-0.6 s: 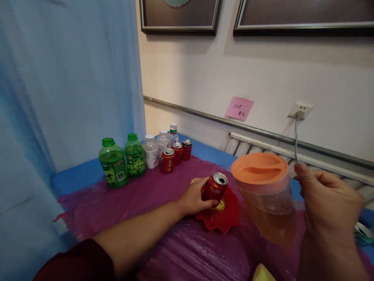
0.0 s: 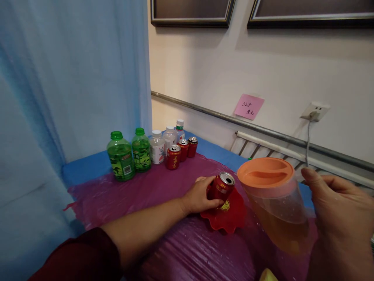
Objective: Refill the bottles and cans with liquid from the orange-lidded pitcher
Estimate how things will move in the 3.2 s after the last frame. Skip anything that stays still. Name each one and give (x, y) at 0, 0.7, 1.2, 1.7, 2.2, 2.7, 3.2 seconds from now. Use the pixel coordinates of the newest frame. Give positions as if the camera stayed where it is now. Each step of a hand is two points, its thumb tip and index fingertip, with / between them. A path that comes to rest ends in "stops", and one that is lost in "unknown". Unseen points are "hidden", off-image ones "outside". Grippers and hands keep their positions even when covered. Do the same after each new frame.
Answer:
orange-lidded clear pitcher: (276, 205) (273, 206) (274, 209) stops
right hand: (303, 170)/(309, 184) (294, 170)/(302, 185) (291, 171)/(300, 187) stops

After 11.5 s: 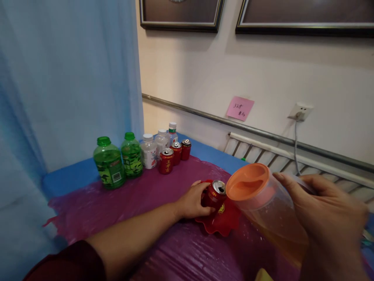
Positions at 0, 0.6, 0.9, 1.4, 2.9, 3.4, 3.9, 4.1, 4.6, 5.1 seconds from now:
orange-lidded clear pitcher: hidden (269, 212) (269, 212) (268, 211) (260, 188) (265, 189) (269, 189) stops
red drink can: (214, 197) (213, 196) (213, 196) (214, 196) (214, 194) (214, 194) (213, 193) (214, 192) (213, 188) (227, 179)
left hand: (214, 214)/(217, 189) (215, 213)/(217, 190) (213, 213)/(217, 189) (214, 213)/(217, 188) (214, 211)/(215, 184) (214, 209)/(215, 183) (214, 207)/(214, 182) (214, 205)/(213, 182) (215, 202)/(213, 181) (209, 194)/(212, 178)

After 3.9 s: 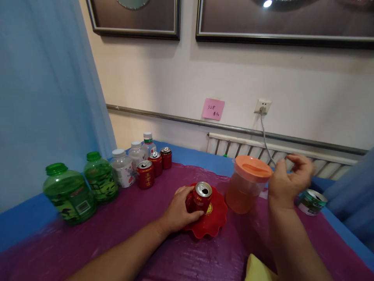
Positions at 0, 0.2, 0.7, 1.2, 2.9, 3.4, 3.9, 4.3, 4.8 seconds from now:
red drink can: (200, 199) (200, 198) (199, 195) (210, 182) (330, 221) stops
red drink can: (145, 175) (145, 175) (145, 175) (145, 175) (145, 175) (143, 178) (167, 162) (209, 180) (200, 195)
left hand: (202, 213)/(198, 188) (201, 212)/(198, 188) (202, 207)/(197, 187) (196, 202)/(196, 184) (196, 200)/(198, 193) unknown

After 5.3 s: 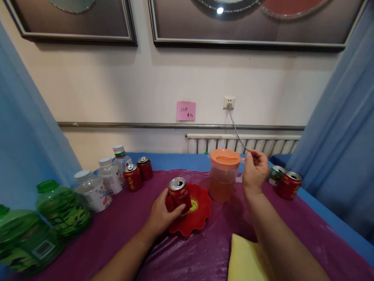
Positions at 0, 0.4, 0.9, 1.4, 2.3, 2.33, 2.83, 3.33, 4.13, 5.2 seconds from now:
orange-lidded clear pitcher: (223, 175) (223, 175) (222, 179) (213, 169) (219, 187) (219, 187) (220, 191) (219, 195) (220, 197) hidden
red drink can: (179, 196) (179, 196) (178, 198) (176, 200) (181, 203) (181, 203) (181, 204) (182, 204) (182, 205) (184, 207)
left hand: (183, 204)/(179, 189) (184, 205)/(178, 191) (184, 207)/(180, 191) (184, 208)/(179, 192) (187, 214)/(182, 195) (187, 214)/(183, 196) (188, 215)/(183, 199) (189, 216)/(183, 200) (189, 218)/(184, 200) (192, 222)/(186, 200)
right hand: (247, 154)/(246, 153) (246, 158)/(241, 167) (238, 156)/(242, 169) (235, 140)/(237, 153) (227, 153)/(233, 160) (226, 153)/(233, 160) (224, 156)/(232, 159) (221, 159)/(231, 159) (218, 160)/(229, 161) unknown

